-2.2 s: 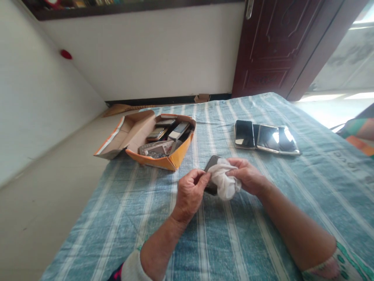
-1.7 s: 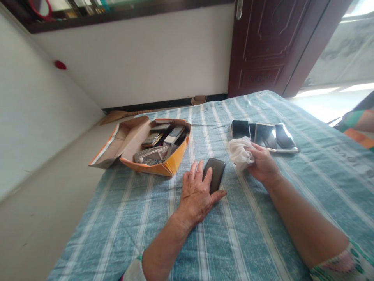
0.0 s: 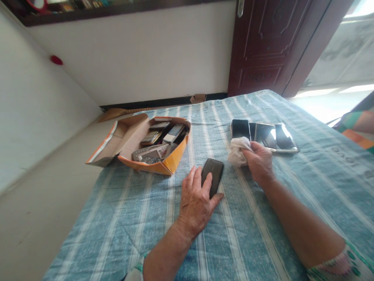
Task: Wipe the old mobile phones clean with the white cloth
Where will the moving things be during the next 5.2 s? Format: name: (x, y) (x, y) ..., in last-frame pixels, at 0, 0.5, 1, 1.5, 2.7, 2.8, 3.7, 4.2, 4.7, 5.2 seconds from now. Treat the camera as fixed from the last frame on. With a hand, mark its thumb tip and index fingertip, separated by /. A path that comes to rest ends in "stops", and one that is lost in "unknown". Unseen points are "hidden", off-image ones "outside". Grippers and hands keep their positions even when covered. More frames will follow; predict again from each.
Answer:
white cloth: (239, 151) (208, 173) (232, 164) (238, 162) (205, 159) (208, 157) (202, 170) (207, 159) (217, 152) (209, 159)
left hand: (219, 194)/(211, 175) (216, 193)/(203, 177) (205, 189)/(201, 173) (203, 186)/(201, 170) (205, 187)/(202, 179) (205, 188)/(201, 179) (205, 186)/(202, 174) (205, 186)/(203, 178) (206, 186)/(203, 175) (206, 187)/(203, 179)
right hand: (239, 147)/(239, 147) (212, 180)/(205, 181) (231, 163)/(227, 162) (239, 163)/(234, 161) (211, 162)/(210, 165) (212, 159)/(212, 163) (207, 171)/(208, 173) (211, 161)/(211, 163) (220, 154)/(219, 157) (216, 161)/(213, 161)

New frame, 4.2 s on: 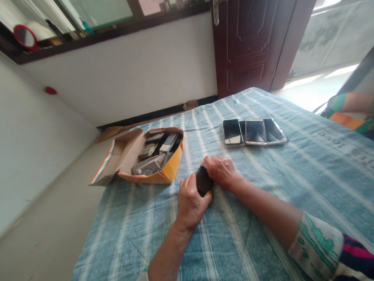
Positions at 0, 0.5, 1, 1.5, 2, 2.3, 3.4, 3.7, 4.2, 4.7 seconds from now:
white cloth: (204, 162) (213, 154) (206, 161) (230, 144) (203, 171) (200, 171) (232, 146) (232, 151) (236, 167) (234, 178)
left hand: (206, 189)/(202, 182) (206, 189)/(202, 178) (206, 189)/(202, 182) (206, 190)/(199, 176) (207, 189)/(199, 175) (206, 189)/(200, 179) (212, 192)/(201, 174) (216, 189)/(204, 170) (213, 188)/(208, 173) (215, 187)/(215, 179)
right hand: (208, 163)/(208, 165) (215, 156)/(215, 158) (212, 162)/(210, 163) (232, 141)/(232, 144) (207, 169)/(208, 170) (204, 173)/(204, 176) (232, 145)/(231, 144) (233, 149)/(230, 148) (233, 164)/(230, 163) (230, 170)/(232, 174)

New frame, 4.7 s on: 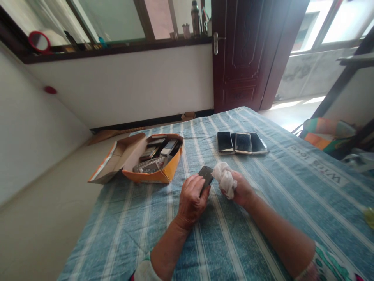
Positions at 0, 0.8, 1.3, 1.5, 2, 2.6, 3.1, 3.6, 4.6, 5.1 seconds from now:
white cloth: (224, 179) (220, 204) (216, 205) (204, 217) (216, 197) (213, 185) (206, 178) (200, 186) (210, 177) (203, 186)
black mobile phone: (205, 177) (203, 185) (203, 185) (203, 185) (203, 185) (202, 184) (200, 187) (202, 182) (202, 184) (205, 185)
left hand: (208, 186)/(208, 180) (212, 200)/(215, 195) (204, 199)/(208, 194) (208, 203)/(206, 195) (192, 189)/(195, 188) (205, 195)/(194, 183) (203, 196)/(194, 180) (201, 196)/(197, 185) (203, 196)/(194, 179) (205, 197)/(196, 180)
right hand: (221, 171)/(222, 176) (216, 203)/(212, 201) (210, 216)/(212, 211) (211, 228)/(201, 225) (221, 199)/(217, 204) (217, 190)/(209, 181) (209, 184)/(208, 185) (207, 192)/(203, 192) (212, 177)/(214, 179) (208, 187)/(209, 190)

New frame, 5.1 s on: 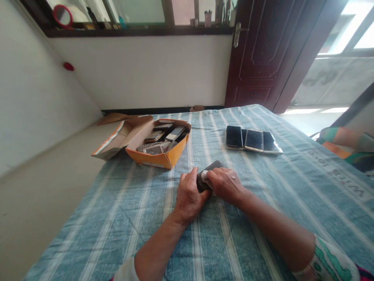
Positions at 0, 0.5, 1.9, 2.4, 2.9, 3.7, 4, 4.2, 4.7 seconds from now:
white cloth: (205, 176) (218, 166) (208, 170) (230, 161) (209, 189) (216, 181) (217, 184) (220, 188) (229, 195)
black mobile phone: (207, 176) (209, 179) (206, 180) (213, 176) (212, 174) (218, 177) stops
left hand: (206, 189)/(199, 169) (207, 190)/(200, 169) (207, 189)/(201, 170) (208, 189)/(202, 170) (207, 190)/(202, 170) (220, 188)/(214, 179) (224, 190)/(224, 181) (226, 195)/(224, 186) (227, 198)/(220, 183)
right hand: (210, 179)/(211, 181) (222, 166)/(222, 170) (213, 168)/(213, 170) (231, 157)/(231, 160) (214, 182)/(211, 183) (220, 183)/(221, 189) (218, 200)/(217, 200) (220, 217)/(214, 204) outside

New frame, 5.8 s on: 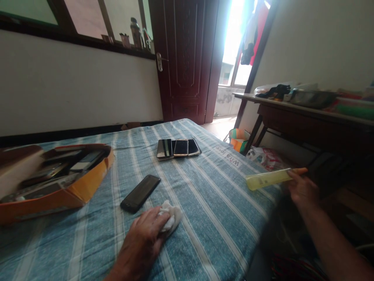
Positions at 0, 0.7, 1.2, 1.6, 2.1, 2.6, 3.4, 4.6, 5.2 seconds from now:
white cloth: (171, 216) (139, 207) (130, 203) (130, 200) (128, 200) (131, 199) (136, 199) (148, 206) (133, 203)
yellow spray bottle: (272, 179) (196, 205) (175, 225) (177, 226) (179, 227) (182, 224) (194, 199) (250, 190) hidden
left hand: (163, 228)/(171, 215) (145, 211)/(143, 203) (136, 207)/(134, 196) (135, 207)/(130, 193) (133, 205)/(128, 191) (136, 206)/(131, 192) (139, 207)/(135, 194) (153, 211)/(150, 201) (138, 199)/(137, 194)
right hand: (285, 168)/(292, 169) (193, 186)/(194, 157) (154, 204)/(147, 183) (149, 204)/(141, 186) (149, 205)/(142, 187) (152, 200)/(148, 180) (178, 177)/(183, 157) (204, 208)/(203, 191) (136, 201)/(136, 202)

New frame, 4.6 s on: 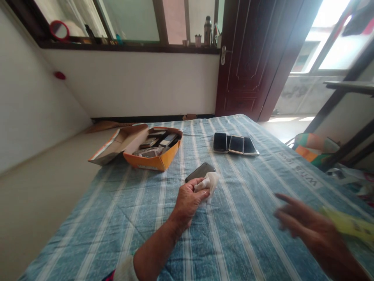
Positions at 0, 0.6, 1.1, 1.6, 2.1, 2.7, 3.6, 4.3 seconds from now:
white cloth: (209, 184) (198, 177) (204, 175) (211, 164) (200, 174) (204, 169) (200, 169) (204, 169)
black mobile phone: (200, 173) (200, 173) (200, 173) (192, 167) (188, 170) stops
left hand: (214, 191)/(210, 181) (202, 176)/(200, 171) (202, 176)/(200, 184) (198, 182)/(191, 177) (202, 188)/(192, 183) stops
right hand: (263, 211)/(261, 192) (201, 177)/(199, 177) (206, 170)/(204, 170) (214, 162)/(209, 163) (202, 176)/(201, 178) (209, 168)/(206, 173) (202, 173)/(200, 178) (207, 167)/(206, 173)

